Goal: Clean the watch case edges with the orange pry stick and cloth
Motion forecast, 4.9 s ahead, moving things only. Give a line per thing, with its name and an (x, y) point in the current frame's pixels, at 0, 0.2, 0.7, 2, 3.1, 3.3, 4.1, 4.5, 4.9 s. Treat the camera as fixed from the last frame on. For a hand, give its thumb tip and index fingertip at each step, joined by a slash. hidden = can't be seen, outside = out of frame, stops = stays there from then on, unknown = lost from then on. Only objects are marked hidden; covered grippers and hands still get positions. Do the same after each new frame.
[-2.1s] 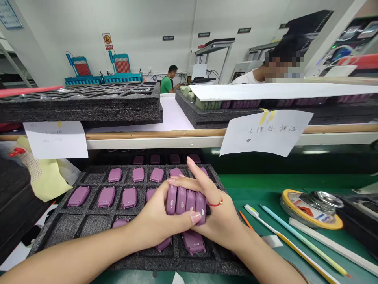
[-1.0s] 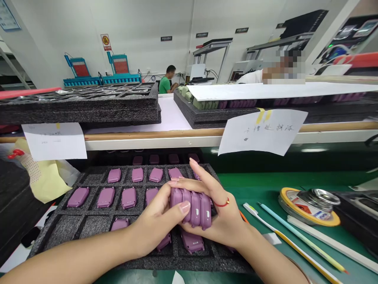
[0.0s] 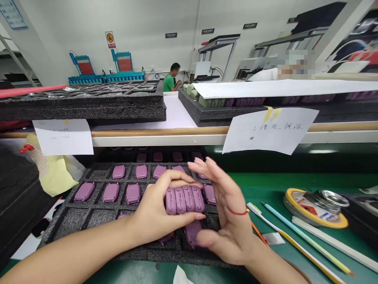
purple watch case: (198, 199) (204, 208) (205, 214) (202, 208) (192, 196) (188, 199) (186, 203) (187, 205) (188, 205)
purple watch case: (189, 199) (193, 209) (196, 214) (191, 205) (170, 192) (171, 195) (170, 199) stops
purple watch case: (180, 200) (182, 210) (186, 215) (181, 203) (163, 188) (164, 191) (162, 198) stops
purple watch case: (171, 201) (173, 211) (176, 217) (172, 201) (157, 185) (158, 187) (154, 194) stops
left hand: (204, 217)/(192, 182) (205, 228)/(198, 191) (205, 226)/(204, 198) (213, 230)/(195, 184) (179, 185)/(185, 183) (183, 186)/(188, 186) (174, 182)/(200, 201) (176, 185)/(200, 206) (179, 186)/(200, 202)
right hand: (195, 240)/(208, 161) (221, 189)/(196, 156) (206, 202)/(179, 165) (178, 219)/(188, 160) (201, 180)/(202, 187) (215, 188)/(223, 169) (177, 220)/(180, 178) (177, 222)/(180, 180) (181, 225)/(183, 176)

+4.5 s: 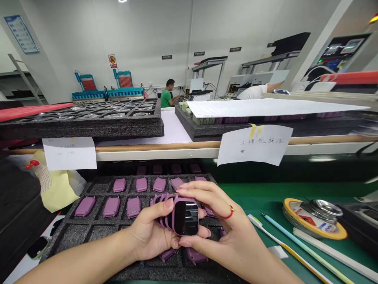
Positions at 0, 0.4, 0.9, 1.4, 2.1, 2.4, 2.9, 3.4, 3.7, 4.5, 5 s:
purple watch case: (186, 217) (187, 217) (185, 221) (183, 215) (185, 213) (206, 191) (201, 219) stops
purple watch case: (171, 215) (171, 215) (174, 219) (174, 216) (171, 215) (171, 195) (179, 208) (182, 215) (179, 215) (180, 214) (180, 212)
purple watch case: (163, 213) (163, 213) (164, 217) (165, 215) (163, 213) (162, 194) (167, 210) (169, 216) (165, 216) stops
purple watch case: (155, 207) (156, 206) (154, 210) (153, 209) (154, 206) (154, 195) (160, 212) (162, 218) (158, 217) stops
left hand: (175, 198)/(199, 219) (178, 200)/(198, 214) (176, 203)/(190, 202) (176, 202)/(191, 203) (176, 194)/(200, 211) (177, 189)/(179, 187) (175, 184)/(189, 200) (176, 188)/(187, 207) stops

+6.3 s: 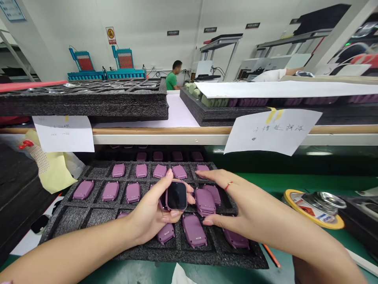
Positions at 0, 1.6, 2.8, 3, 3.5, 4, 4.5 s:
purple watch case: (177, 196) (181, 202) (203, 187) (207, 194) (207, 200) stops
purple watch case: (164, 198) (164, 205) (167, 188) (168, 195) (183, 199) (185, 204) (182, 203)
left hand: (178, 172)/(191, 191) (178, 175)/(197, 197) (190, 182)/(179, 189) (181, 171)/(179, 192) (182, 172)/(190, 194) (180, 174)/(203, 198) (173, 171)/(198, 193)
right hand: (203, 215)/(196, 177) (218, 229)/(188, 225) (199, 196)/(197, 176) (206, 201)/(202, 184) (185, 211)/(190, 212) (214, 195)/(224, 193) (173, 219)/(178, 183)

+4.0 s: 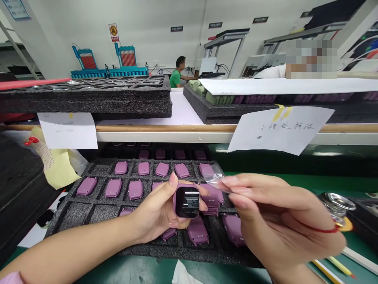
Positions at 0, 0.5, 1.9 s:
left hand: (183, 172)/(206, 196) (176, 168)/(201, 191) (181, 169)/(196, 194)
right hand: (218, 193)/(228, 191) (175, 216)/(181, 180) (181, 214)/(180, 182)

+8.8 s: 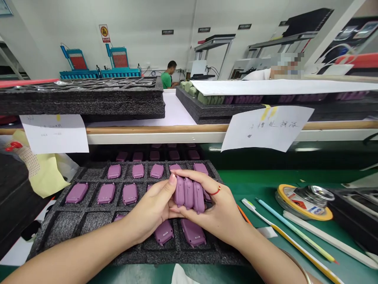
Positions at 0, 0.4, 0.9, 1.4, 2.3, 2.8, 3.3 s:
stack of purple watch cases: (190, 194) (188, 204) (192, 203) (196, 199) (191, 204) (190, 203) (184, 202)
left hand: (184, 173)/(191, 190) (199, 202)/(195, 191) (210, 233)/(198, 183) (200, 211)/(201, 214) (179, 180)/(194, 191) (184, 178)/(191, 203) (208, 224)/(197, 193)
right hand: (173, 203)/(173, 172) (173, 211)/(174, 176) (176, 212)/(180, 176) (176, 209)/(192, 167) (174, 213)/(185, 168) (174, 213)/(184, 166) (188, 248)/(188, 169)

